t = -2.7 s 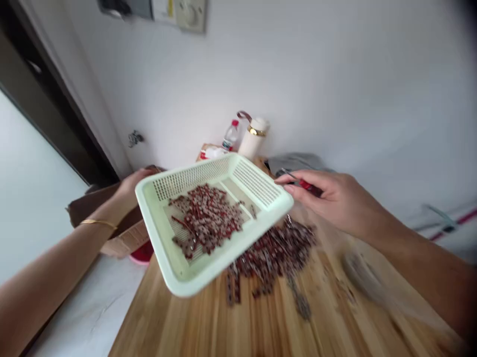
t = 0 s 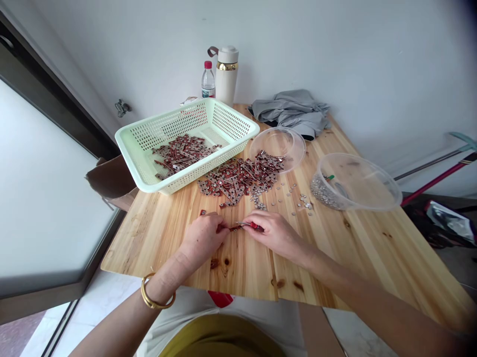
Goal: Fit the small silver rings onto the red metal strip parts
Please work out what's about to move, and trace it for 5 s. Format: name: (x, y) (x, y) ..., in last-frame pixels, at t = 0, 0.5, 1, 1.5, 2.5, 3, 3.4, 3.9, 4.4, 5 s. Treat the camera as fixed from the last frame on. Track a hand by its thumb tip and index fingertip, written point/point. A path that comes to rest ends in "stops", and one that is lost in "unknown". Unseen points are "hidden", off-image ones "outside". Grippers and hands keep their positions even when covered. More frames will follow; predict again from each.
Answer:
small red-handled screwdriver: (253, 226) (253, 221) (251, 219) (252, 240) (268, 215) (243, 236) (278, 220) (267, 214) (238, 231) (240, 244)
left hand: (225, 229)/(228, 234) (225, 228)/(230, 230) (225, 228)/(229, 231) (224, 226)/(226, 230) (225, 225)/(230, 226) (224, 225)/(227, 229) (224, 223)/(229, 227) (224, 224)/(230, 225) (219, 226)/(225, 220) (220, 224)/(225, 219)
right hand: (247, 224)/(243, 230) (244, 221)/(241, 224) (242, 219)/(240, 223) (256, 234)/(238, 226) (257, 213)/(255, 215) (240, 228)/(234, 228) (269, 215)/(260, 210) (258, 212)/(255, 215) (235, 226)/(229, 227) (240, 238)/(224, 227)

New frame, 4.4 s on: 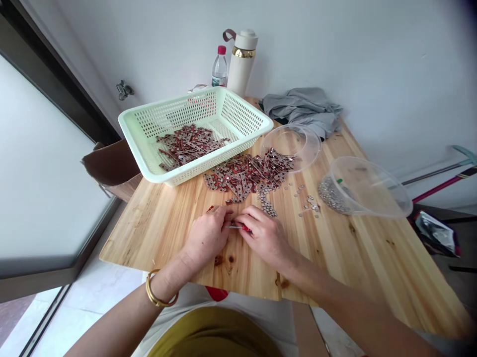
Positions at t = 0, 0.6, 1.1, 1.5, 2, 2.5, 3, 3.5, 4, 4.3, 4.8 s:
small red-handled screwdriver: (244, 228) (246, 242) (244, 232) (242, 230) (242, 229) (240, 229) (243, 230) (242, 232) (240, 230) (240, 230) (254, 234)
left hand: (224, 222)/(230, 216) (225, 220)/(230, 215) (225, 222)/(231, 223) stops
right hand: (241, 223)/(234, 224) (246, 235)/(230, 223) (253, 242)/(241, 226) (250, 243)/(240, 224) (251, 242)/(242, 224) (255, 248)/(242, 225) (254, 246)/(241, 225) (252, 245)/(240, 226) (254, 251)/(238, 227) (256, 250)/(239, 226) (261, 243)/(247, 223)

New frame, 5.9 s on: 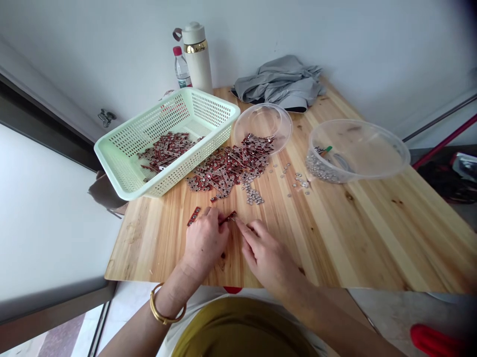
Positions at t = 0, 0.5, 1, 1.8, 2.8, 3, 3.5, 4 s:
small red-handled screwdriver: (243, 227) (239, 227) (238, 230) (244, 221) (243, 222) (243, 220) (245, 220) (272, 211)
left hand: (221, 222)/(223, 223) (222, 222)/(224, 225) (222, 222)/(224, 225) (220, 221)/(230, 215) (224, 218)/(231, 217) (224, 218)/(231, 218) (222, 215)/(229, 214) (192, 216)/(188, 216)
right hand: (247, 239)/(234, 219) (244, 241)/(234, 221) (249, 246)/(230, 223) (254, 231)/(239, 212) (253, 233)/(238, 214) (255, 233)/(237, 215) (255, 230)/(239, 214) (273, 217)/(265, 209)

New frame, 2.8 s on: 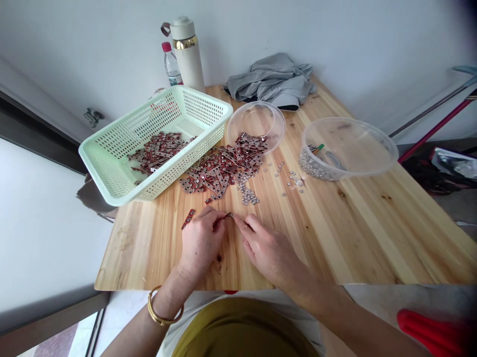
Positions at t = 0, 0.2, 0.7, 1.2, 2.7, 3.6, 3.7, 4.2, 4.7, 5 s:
small red-handled screwdriver: (238, 223) (238, 221) (240, 222) (267, 212) (253, 215) (250, 210) (249, 213) (277, 195) (260, 188) (242, 209)
red metal strip: (188, 219) (188, 219) (188, 219) (189, 217) (233, 215) (232, 214) (231, 215) (232, 212) (231, 213) (227, 212)
left hand: (219, 220)/(226, 219) (219, 220)/(226, 219) (216, 217)/(224, 216) (186, 219)/(182, 220) (226, 217)/(229, 220) (226, 216)/(231, 217) (226, 215)/(229, 218) (226, 216)/(227, 217) (225, 215)/(229, 214) (225, 215)/(229, 213)
right hand: (249, 234)/(233, 215) (251, 234)/(233, 216) (250, 231)/(234, 215) (269, 218)/(260, 210) (246, 213)/(239, 216) (244, 208)/(240, 213) (244, 209)/(239, 214) (264, 195)/(259, 196) (255, 189)/(256, 194) (236, 207)/(235, 211)

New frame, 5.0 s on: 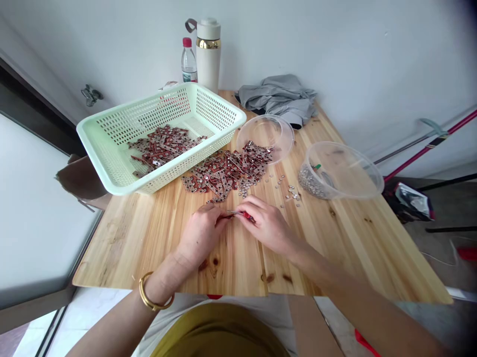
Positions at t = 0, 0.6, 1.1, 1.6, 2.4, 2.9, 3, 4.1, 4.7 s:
small red-handled screwdriver: (245, 215) (238, 218) (242, 227) (254, 193) (234, 219) (236, 231) (239, 229) (239, 225) (244, 221)
left hand: (226, 218)/(230, 217) (224, 217)/(229, 218) (222, 218)/(225, 220) (224, 217)/(223, 221) (218, 217)/(224, 219) (217, 217)/(222, 221) stops
right hand: (239, 213)/(237, 216) (237, 213)/(231, 216) (242, 219)/(232, 215) (247, 193)/(249, 197) (233, 217)/(229, 219) (233, 226)/(221, 220) (235, 226)/(225, 214) (244, 232)/(233, 218) (252, 232)/(236, 213)

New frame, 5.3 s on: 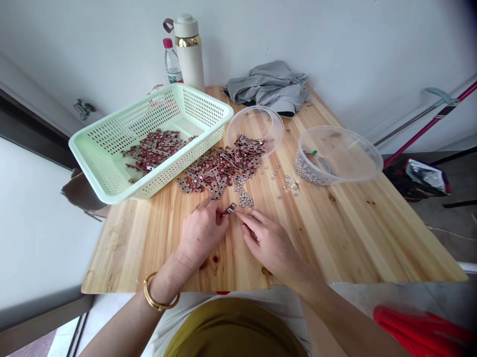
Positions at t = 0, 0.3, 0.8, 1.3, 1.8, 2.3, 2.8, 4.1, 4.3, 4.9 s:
small red-handled screwdriver: (244, 224) (248, 224) (245, 223) (243, 222) (249, 218) (245, 217) (241, 214) (258, 208) (286, 194) (265, 204)
red metal strip: (230, 209) (228, 212) (228, 207) (230, 208) (226, 205) (227, 204) (227, 203) (202, 166) hidden hidden
left hand: (222, 215)/(220, 218) (221, 213)/(221, 214) (222, 212)/(224, 214) (222, 213)/(223, 215) (221, 212)/(225, 210) (220, 211)/(225, 209) (221, 210)/(225, 209) (190, 178)/(198, 164) (185, 157)/(186, 145) (208, 192)/(209, 196)
right hand: (247, 225)/(233, 212) (249, 224)/(236, 212) (247, 226)/(234, 212) (246, 231)/(232, 212) (252, 220)/(239, 206) (248, 220)/(235, 204) (246, 222)/(234, 205) (260, 213)/(249, 197) (284, 201)/(277, 189) (261, 203)/(255, 202)

